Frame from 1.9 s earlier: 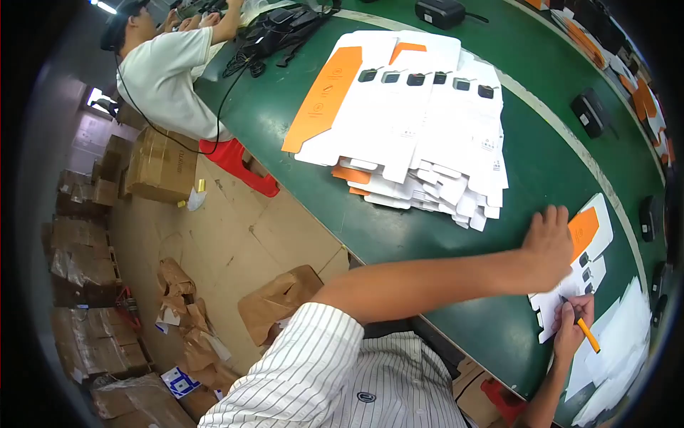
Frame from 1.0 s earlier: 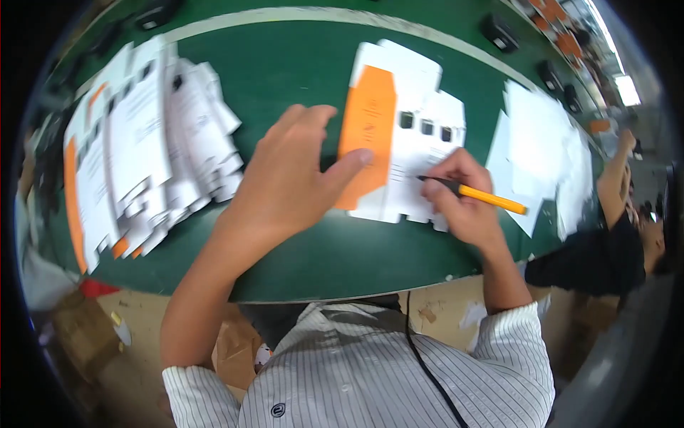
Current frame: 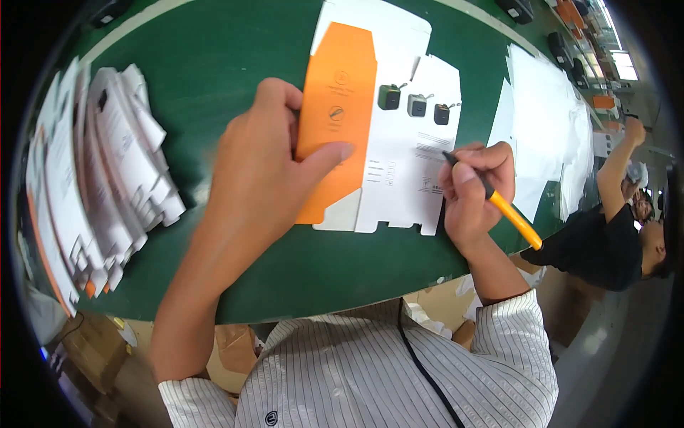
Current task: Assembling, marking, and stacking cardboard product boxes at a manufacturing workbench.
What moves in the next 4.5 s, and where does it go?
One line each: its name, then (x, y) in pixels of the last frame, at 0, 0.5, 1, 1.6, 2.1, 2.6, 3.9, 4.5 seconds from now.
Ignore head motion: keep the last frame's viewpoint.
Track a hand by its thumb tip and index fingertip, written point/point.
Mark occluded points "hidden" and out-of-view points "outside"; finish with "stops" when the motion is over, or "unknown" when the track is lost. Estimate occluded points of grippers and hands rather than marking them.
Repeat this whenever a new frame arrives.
yellow and black marker pen: (498, 201) (550, 176) (457, 211) (486, 216) (447, 200) (467, 235) (484, 163) (484, 163)
orange and white cardboard box: (374, 123) (54, 212) (40, 195) (40, 195) hidden hidden hidden hidden
orange and white cardboard box: hidden (310, 356) (310, 356) (382, 121) (43, 205) stops
orange and white cardboard box: hidden hidden hidden hidden (375, 112) (415, 154) (405, 375) (551, 260)
left hand: (339, 145)/(302, 113) (114, 144)/(83, 146) (236, 170)/(199, 108) (345, 144)/(311, 111) unknown
right hand: (460, 169)/(463, 162) (525, 137)/(523, 135) (409, 194)/(421, 188) (450, 180)/(459, 176) (393, 192)/(404, 177) (414, 219)/(426, 212) (438, 256)/(477, 218) (424, 321)/(477, 224)

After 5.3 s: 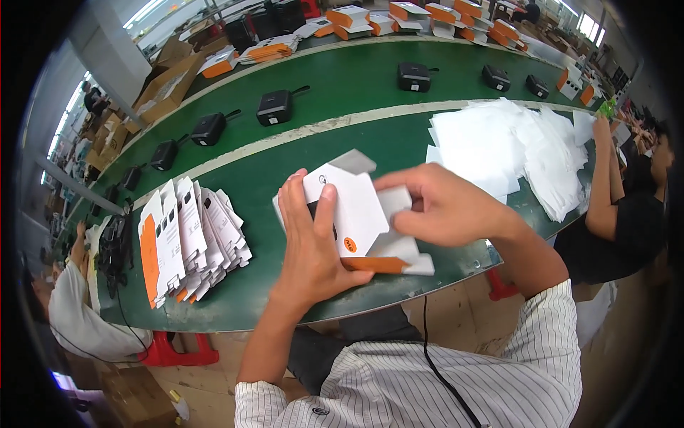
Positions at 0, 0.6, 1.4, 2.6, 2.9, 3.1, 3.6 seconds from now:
orange and white cardboard box: (358, 219) (309, 196) (317, 200) (336, 113) (396, 36) (407, 68) (427, 61)
left hand: (366, 265)/(337, 183) (313, 240)/(283, 187) (298, 214)/(272, 163) (328, 226)/(305, 186) (199, 302)/(154, 251) (194, 295)/(165, 252) (170, 262)/(166, 254)
right hand: (403, 229)/(369, 209) (339, 190)/(335, 165) (343, 181)/(324, 154) (353, 129)/(349, 93) (408, 47)/(409, 34) (415, 80)/(415, 72) (424, 61)/(424, 41)

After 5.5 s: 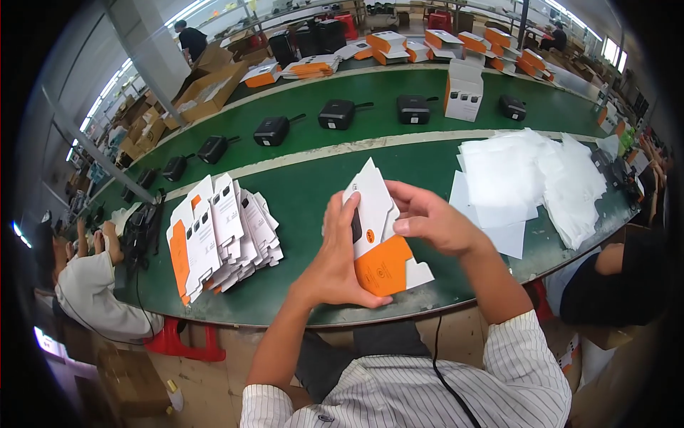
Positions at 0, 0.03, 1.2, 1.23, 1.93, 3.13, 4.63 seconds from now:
orange and white cardboard box: (196, 238) (196, 238) (196, 238) (196, 238) (196, 238) (196, 238) (377, 207)
orange and white cardboard box: (376, 230) (374, 231) (359, 212) (353, 214) (337, 243) (362, 151) (463, 99)
left hand: (386, 298)/(356, 194) (383, 295)/(352, 194) (343, 230)/(322, 204) (344, 239)/(323, 212) (334, 247)/(333, 221) (378, 231)/(339, 199) (388, 255)/(336, 169)
right hand: (396, 230)/(372, 180) (396, 232)/(368, 184) (376, 207)/(370, 164) (374, 206)/(369, 162) (358, 237)/(339, 206) (385, 176)/(372, 150) (395, 216)/(376, 198)

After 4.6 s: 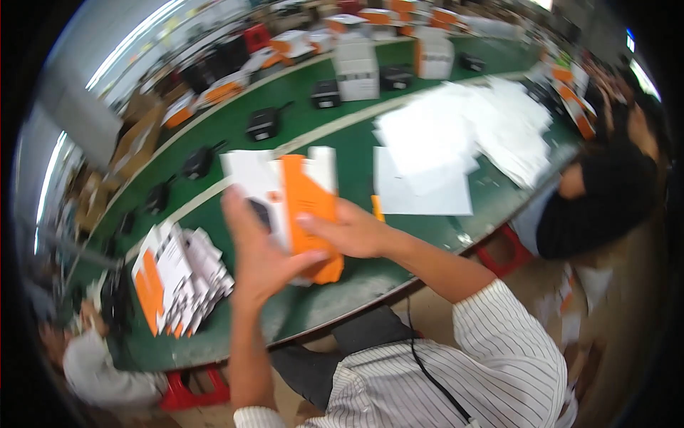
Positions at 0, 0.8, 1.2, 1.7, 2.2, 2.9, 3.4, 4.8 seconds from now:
orange and white cardboard box: (286, 212) (140, 294) (163, 299) (163, 298) (163, 291) (244, 230) (297, 241) (251, 243)
left hand: (316, 254)/(236, 189) (120, 321)/(118, 306) (157, 315)/(155, 306) (150, 313)/(151, 304) (144, 310)/(148, 300) (325, 255)/(205, 193) (350, 294)/(262, 200) (256, 257)/(245, 241)
right hand: (298, 216)/(279, 204) (164, 280)/(142, 289) (203, 304)/(175, 290) (204, 305)/(180, 291) (190, 289)/(176, 289) (323, 207)/(311, 166) (385, 134)/(339, 113) (298, 195)/(268, 180)

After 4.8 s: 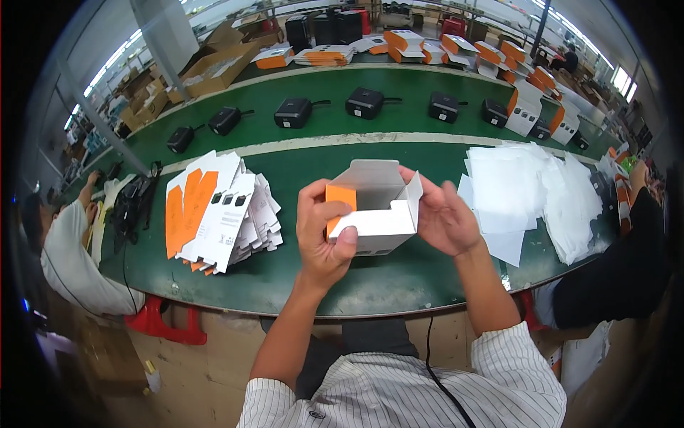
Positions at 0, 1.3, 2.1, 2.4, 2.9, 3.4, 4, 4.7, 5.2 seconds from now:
orange and white cardboard box: (374, 212) (415, 193) (456, 98) (510, 124) stops
orange and white cardboard box: (214, 217) (214, 217) (225, 202) (248, 157) (355, 176) (385, 197) (392, 207) (390, 201) (409, 210)
left hand: (358, 227)/(350, 206) (382, 238)/(356, 213) (241, 255)/(214, 213) (255, 223)/(241, 181) (386, 262)/(308, 177) (392, 264)/(349, 197) (416, 274)/(379, 214) (382, 248)/(336, 203) (401, 241)/(355, 191)
right hand: (428, 188)/(396, 160) (474, 175)/(420, 165) (455, 114)/(462, 103) (417, 171)/(410, 133) (360, 229)/(352, 209) (429, 178)/(424, 161) (420, 177)/(419, 172) (445, 181)/(429, 179) (454, 178)/(434, 175)

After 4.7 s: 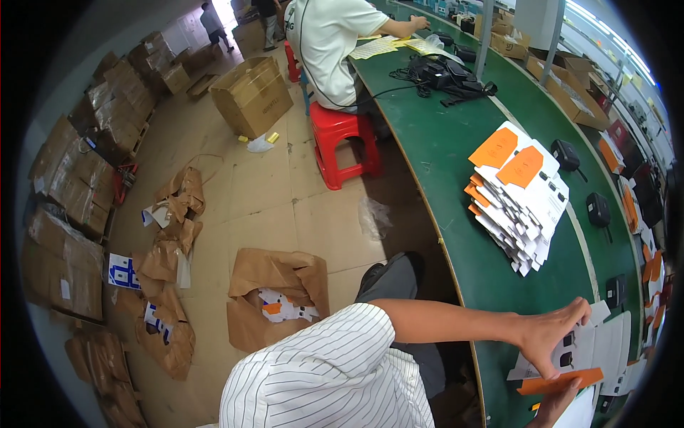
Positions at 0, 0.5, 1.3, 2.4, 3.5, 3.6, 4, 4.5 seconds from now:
orange and white cardboard box: (566, 353) (561, 371) (581, 379) (601, 369) (589, 331) (589, 333) (591, 335) (599, 347)
left hand: (550, 374)/(579, 325) (558, 386)/(586, 334) (547, 376)/(593, 353) (587, 330)/(585, 323) (597, 339)/(608, 308) (593, 338)/(603, 312) (589, 341)/(604, 320) (564, 380)/(574, 382)
right hand: (575, 385)/(572, 370) (578, 391)/(577, 373) (582, 362)/(576, 344) (591, 392)/(587, 358) (608, 359)/(618, 336) (607, 354)/(616, 337) (604, 354)/(617, 341) (613, 390)/(606, 362)

